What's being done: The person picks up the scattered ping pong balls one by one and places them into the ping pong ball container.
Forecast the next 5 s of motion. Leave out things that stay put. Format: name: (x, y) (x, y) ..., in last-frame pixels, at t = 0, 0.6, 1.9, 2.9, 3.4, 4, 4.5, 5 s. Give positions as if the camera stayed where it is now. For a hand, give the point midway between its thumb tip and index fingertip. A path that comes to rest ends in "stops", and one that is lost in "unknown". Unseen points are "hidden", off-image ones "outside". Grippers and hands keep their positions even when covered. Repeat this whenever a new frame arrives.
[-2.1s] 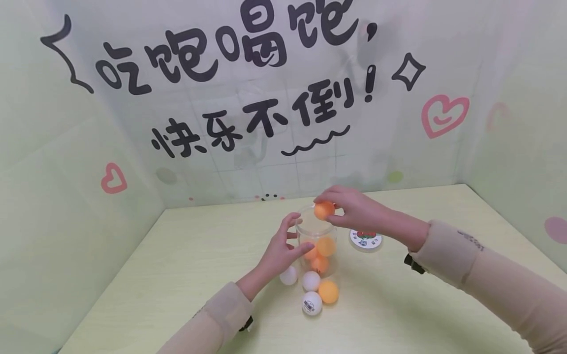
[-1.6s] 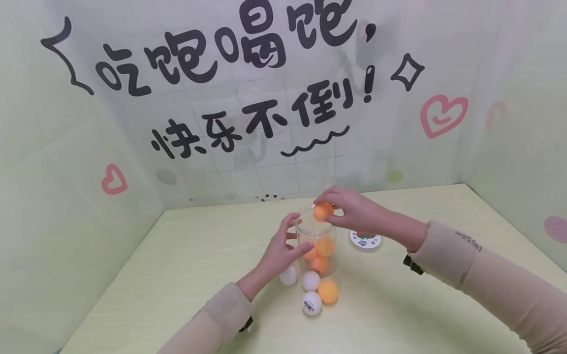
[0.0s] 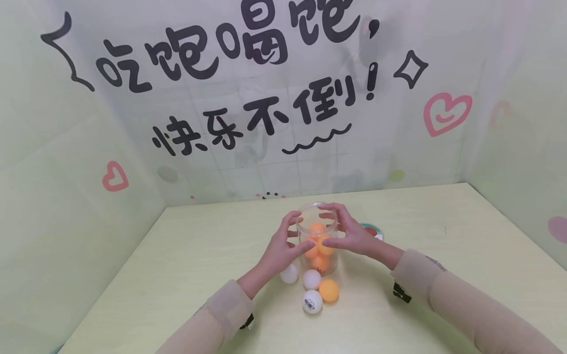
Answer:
white ping pong ball: (289, 274) (289, 274) (289, 271) (276, 238) (274, 214) (285, 202) (303, 205) (310, 210)
left hand: (299, 227) (288, 228) (285, 271) (273, 237) (269, 213) (282, 202) (299, 205) (305, 211)

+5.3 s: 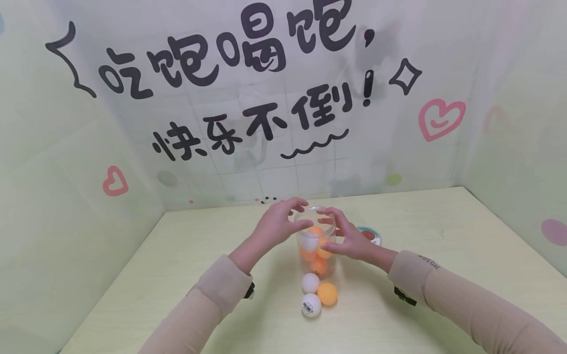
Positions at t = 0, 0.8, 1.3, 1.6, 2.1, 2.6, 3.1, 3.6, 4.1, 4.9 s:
white ping pong ball with black logo: (311, 306) (311, 306) (311, 306) (311, 308) (298, 315) (290, 292) (282, 265) (279, 246) (278, 225) (295, 210)
left hand: (302, 214) (294, 244) (305, 291) (305, 306) (294, 317) (286, 294) (281, 267) (277, 247) (278, 224) (294, 208)

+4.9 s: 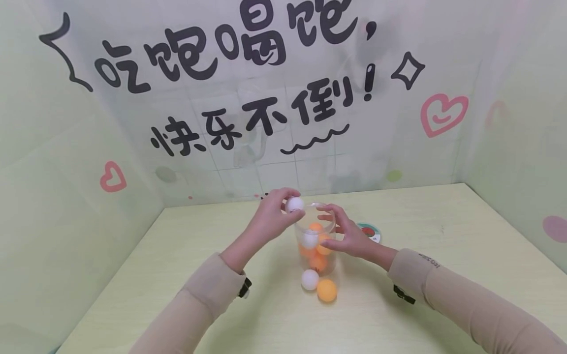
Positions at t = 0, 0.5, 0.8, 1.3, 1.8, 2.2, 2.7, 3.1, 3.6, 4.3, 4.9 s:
white ping pong ball with black logo: (295, 206) (309, 210) (310, 210) (324, 224) stops
white ping pong ball: (310, 280) (310, 280) (310, 280) (310, 280) (310, 280) (310, 280) (305, 284) (297, 284) (287, 266) (274, 222) (290, 203)
left hand: (293, 204) (307, 209) (307, 209) (298, 212) (292, 261) (300, 279) (299, 284) (291, 285) (283, 268) (272, 221) (287, 202)

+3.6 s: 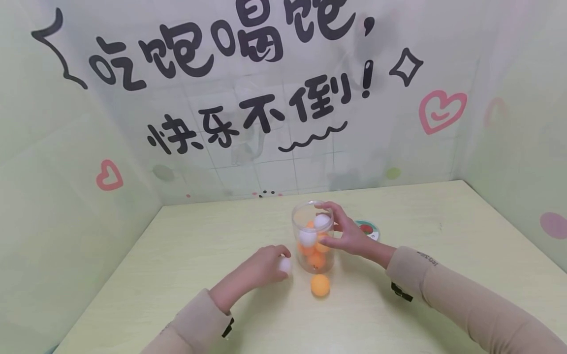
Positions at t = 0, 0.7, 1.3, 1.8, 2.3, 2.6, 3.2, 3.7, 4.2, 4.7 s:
white ping pong ball: (285, 265) (272, 220) (288, 201) (305, 204) (306, 214) stops
left hand: (281, 266) (269, 219) (284, 200) (301, 202) (301, 203) (300, 205) (295, 221) (296, 224) stops
right hand: (311, 222) (311, 222) (310, 221) (310, 221) (310, 221) (310, 221) (311, 221) (311, 221) (315, 219) (321, 270)

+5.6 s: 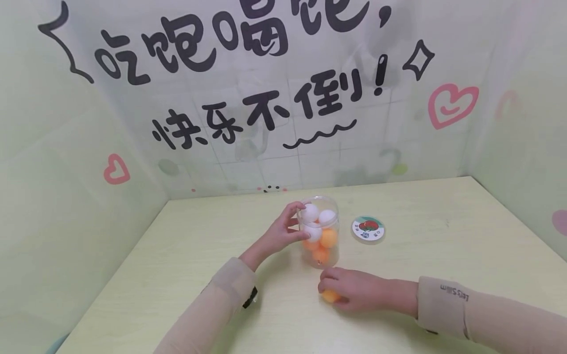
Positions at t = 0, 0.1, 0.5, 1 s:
orange ping pong ball: (330, 294) (330, 295) (331, 292) (332, 279)
right hand: (320, 296) (320, 297) (321, 294) (321, 281)

